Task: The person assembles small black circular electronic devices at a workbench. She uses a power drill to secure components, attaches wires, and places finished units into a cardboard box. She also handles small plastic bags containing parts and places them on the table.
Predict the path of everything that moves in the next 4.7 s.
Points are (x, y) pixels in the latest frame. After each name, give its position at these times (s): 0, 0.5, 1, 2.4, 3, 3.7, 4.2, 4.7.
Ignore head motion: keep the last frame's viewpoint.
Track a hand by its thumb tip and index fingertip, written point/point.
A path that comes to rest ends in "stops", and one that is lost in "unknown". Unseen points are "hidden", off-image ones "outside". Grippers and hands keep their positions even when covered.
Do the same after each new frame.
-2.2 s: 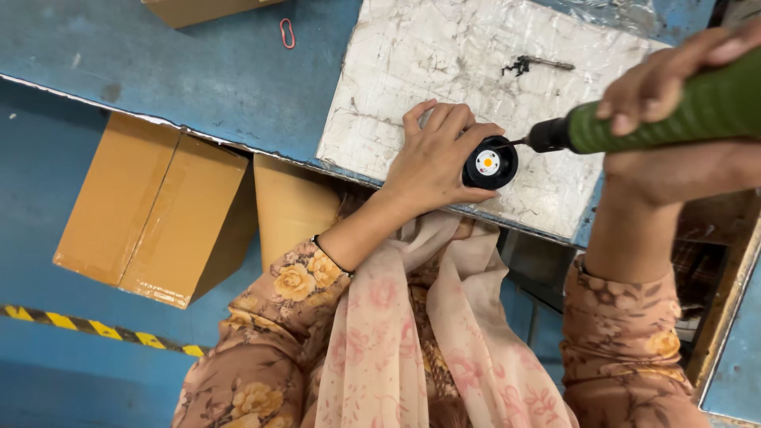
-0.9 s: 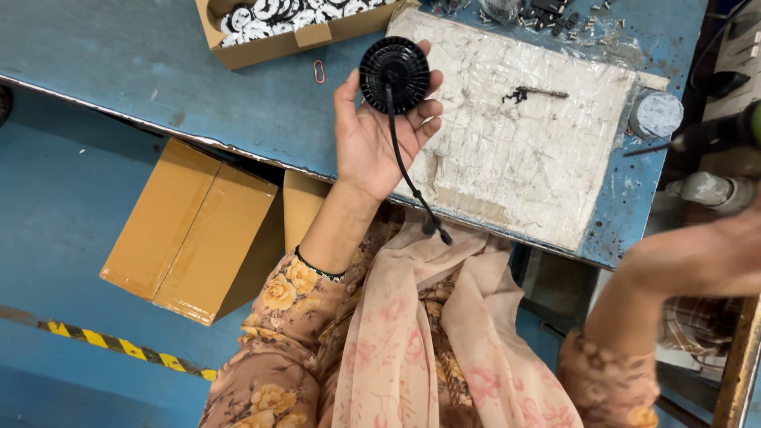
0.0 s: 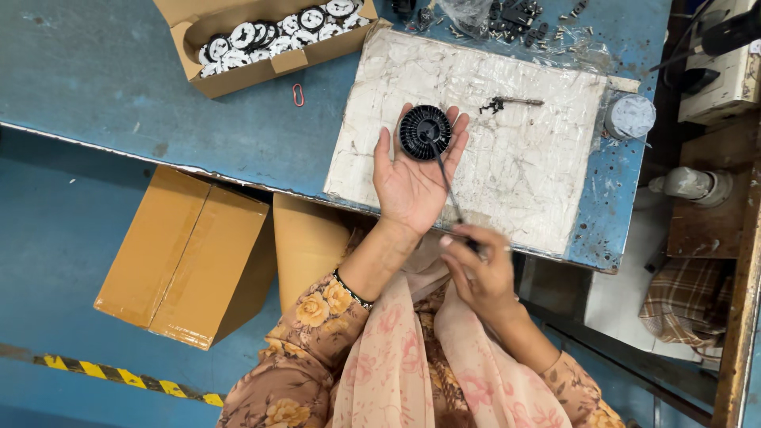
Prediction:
black round lamp housing with cable: (424, 132) (431, 148) (435, 163) stops
clear plastic bag of screws: (466, 14) (466, 14) (466, 14) (457, 23) (466, 22) (448, 71) (449, 69) (456, 75)
left hand: (385, 128)/(410, 101) (409, 163)/(425, 141) (425, 130)/(421, 104) (432, 102)/(426, 70) (433, 106)/(431, 68) (428, 106)/(426, 72) (423, 106)/(428, 79) (432, 94)/(431, 89)
right hand: (445, 254)/(445, 241) (489, 245)/(502, 224) (521, 244)/(535, 217) (533, 200)/(535, 183) (536, 121)/(543, 99) (446, 99)/(445, 67) (443, 94)/(445, 82) (447, 94)/(445, 84)

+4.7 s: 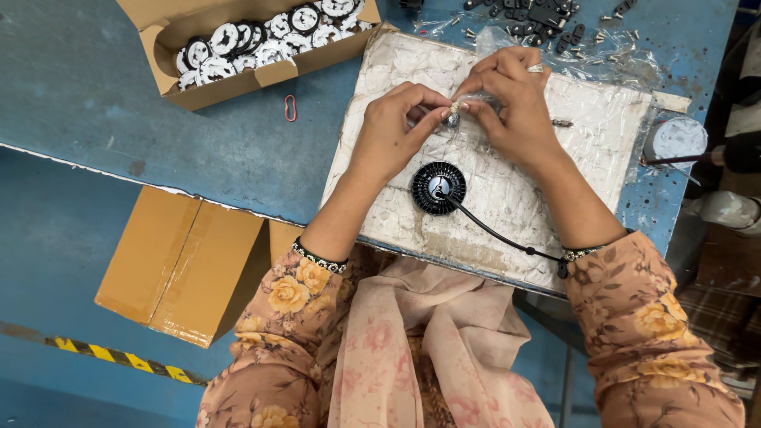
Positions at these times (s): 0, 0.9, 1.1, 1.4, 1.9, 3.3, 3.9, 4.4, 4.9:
clear plastic bag of screws: (471, 105) (478, 106) (474, 103) (472, 101) (481, 108) (503, 91) (495, 92) stops
pale rubber band: (454, 107) (462, 100) (451, 95) (450, 95) (441, 85) (482, 71) (466, 80) (460, 64) (470, 78)
left hand: (444, 112)/(443, 105) (450, 106)/(446, 93) (441, 91)/(439, 91) (437, 97)/(438, 101) (456, 89)/(436, 84) (446, 91)/(449, 93) (453, 83)/(441, 76) (437, 64)/(436, 31) (444, 89)/(446, 78)
right hand: (463, 108)/(461, 98) (459, 102)/(462, 93) (460, 103)/(461, 94) (460, 99)/(463, 92) (462, 95)/(465, 89) (487, 72)/(484, 68) (478, 85)/(477, 79) (479, 81)/(480, 72) (478, 80)/(482, 74)

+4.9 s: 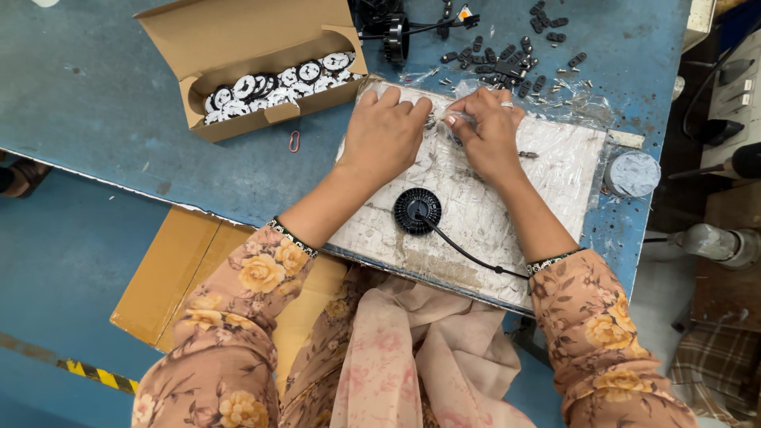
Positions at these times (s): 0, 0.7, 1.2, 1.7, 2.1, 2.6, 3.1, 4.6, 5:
pale rubber band: (438, 118) (443, 116) (436, 118) (428, 97) (437, 86) (437, 96) (437, 106) (431, 105) (440, 107)
left hand: (415, 126)/(415, 117) (429, 138)/(425, 129) (424, 128)/(415, 131) (392, 110)/(371, 80) (438, 91)/(428, 61) (447, 92)/(436, 70) (438, 116)/(435, 89) (430, 117)/(433, 101) (433, 109)/(433, 108)

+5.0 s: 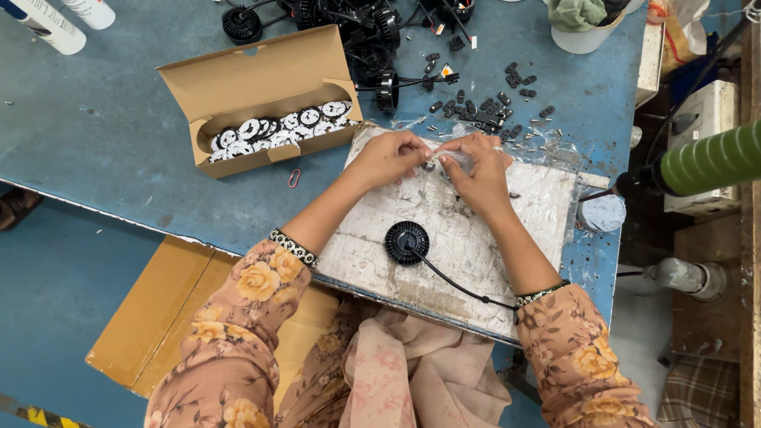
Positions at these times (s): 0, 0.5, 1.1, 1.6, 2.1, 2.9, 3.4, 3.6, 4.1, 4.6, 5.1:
clear plastic bag of screws: (445, 162) (449, 157) (453, 163) (453, 164) (455, 159) (455, 163) (464, 160) (463, 158) (461, 163) (460, 160) (468, 156)
pale rubber band: (432, 155) (428, 148) (435, 142) (437, 130) (431, 136) (437, 133) (439, 141) (452, 145) (443, 125) (438, 133) (463, 136)
left hand: (426, 156)/(425, 156) (427, 146)/(422, 145) (422, 133)/(423, 136) (424, 119)/(421, 122) (424, 133)/(416, 115) (420, 129)/(427, 115) (423, 136)/(412, 107) (440, 154)/(433, 122) (421, 116)/(417, 89) (426, 142)/(418, 111) (457, 153)/(454, 117)
right hand: (442, 160)/(441, 150) (438, 159)/(443, 148) (448, 148)/(450, 138) (448, 150)/(443, 138) (450, 145)/(451, 142) (453, 148)/(450, 145) (458, 142)/(457, 141) (466, 138)/(462, 136) (459, 144)/(456, 141) (464, 138)/(459, 137) (483, 134)/(473, 132)

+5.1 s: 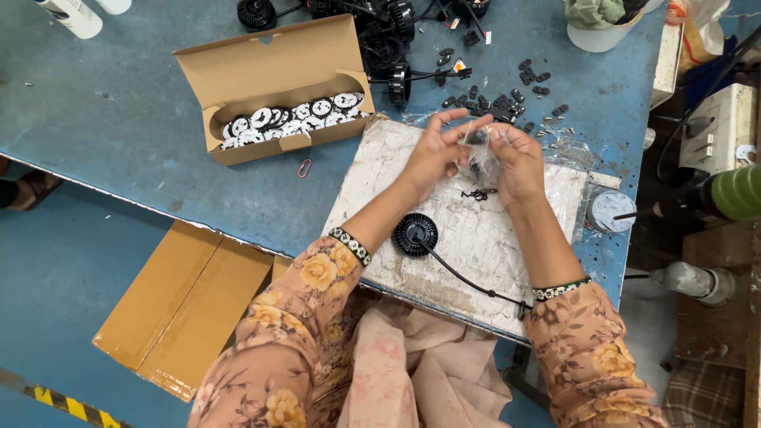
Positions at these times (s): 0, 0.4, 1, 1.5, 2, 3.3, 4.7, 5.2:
pale rubber band: (473, 133) (454, 118) (461, 136) (451, 115) (462, 144) (442, 122) (458, 134) (443, 138)
left hand: (466, 151)/(465, 113) (427, 109)/(421, 78) (453, 151)/(446, 120) (415, 109)/(411, 79) (449, 160)/(439, 124) (416, 129)/(409, 90) (446, 161)/(452, 110) (417, 150)/(425, 128)
right hand: (494, 133)/(484, 130) (476, 140)/(473, 139) (485, 136)/(476, 136) (476, 141)/(472, 141) (483, 137)/(476, 137) (473, 144)/(472, 141) stops

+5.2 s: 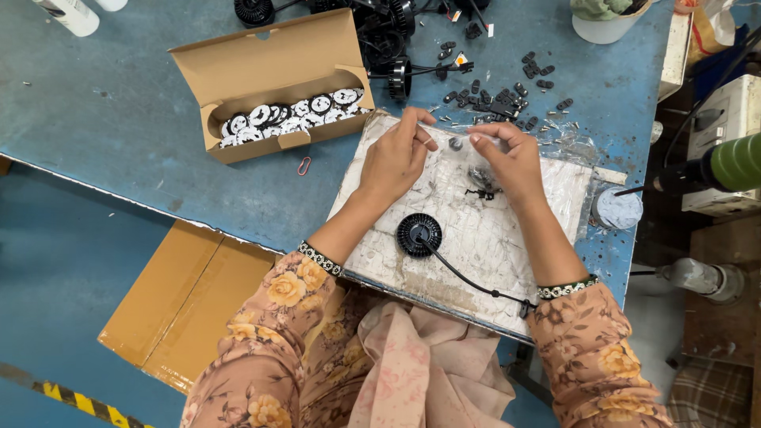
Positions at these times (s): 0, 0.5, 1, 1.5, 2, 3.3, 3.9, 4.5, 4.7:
clear plastic bag of screws: (473, 155) (482, 145) (495, 145) (502, 146) (482, 135) (470, 118) (468, 127) stops
pale rubber band: (445, 130) (495, 125) (549, 119) (557, 126) (534, 131) stops
bunch of small black screws: (482, 194) (482, 194) (482, 194) (482, 194) (482, 194) (484, 187) (488, 180) (499, 179) hidden
left hand: (418, 143)/(426, 120) (440, 121)/(443, 99) (472, 141)/(469, 105) (455, 161)/(457, 151) (432, 143)/(439, 131) (426, 123)/(432, 121) (485, 182)/(481, 172) (495, 192)/(490, 184) (495, 191)/(493, 179)
right hand: (474, 140)/(471, 134) (484, 136)/(482, 120) (552, 112)/(539, 103) (558, 122)/(569, 102) (561, 115)/(566, 99) (524, 192)/(520, 188) (527, 183)/(514, 174) (529, 182)/(520, 173) (537, 179)/(529, 171)

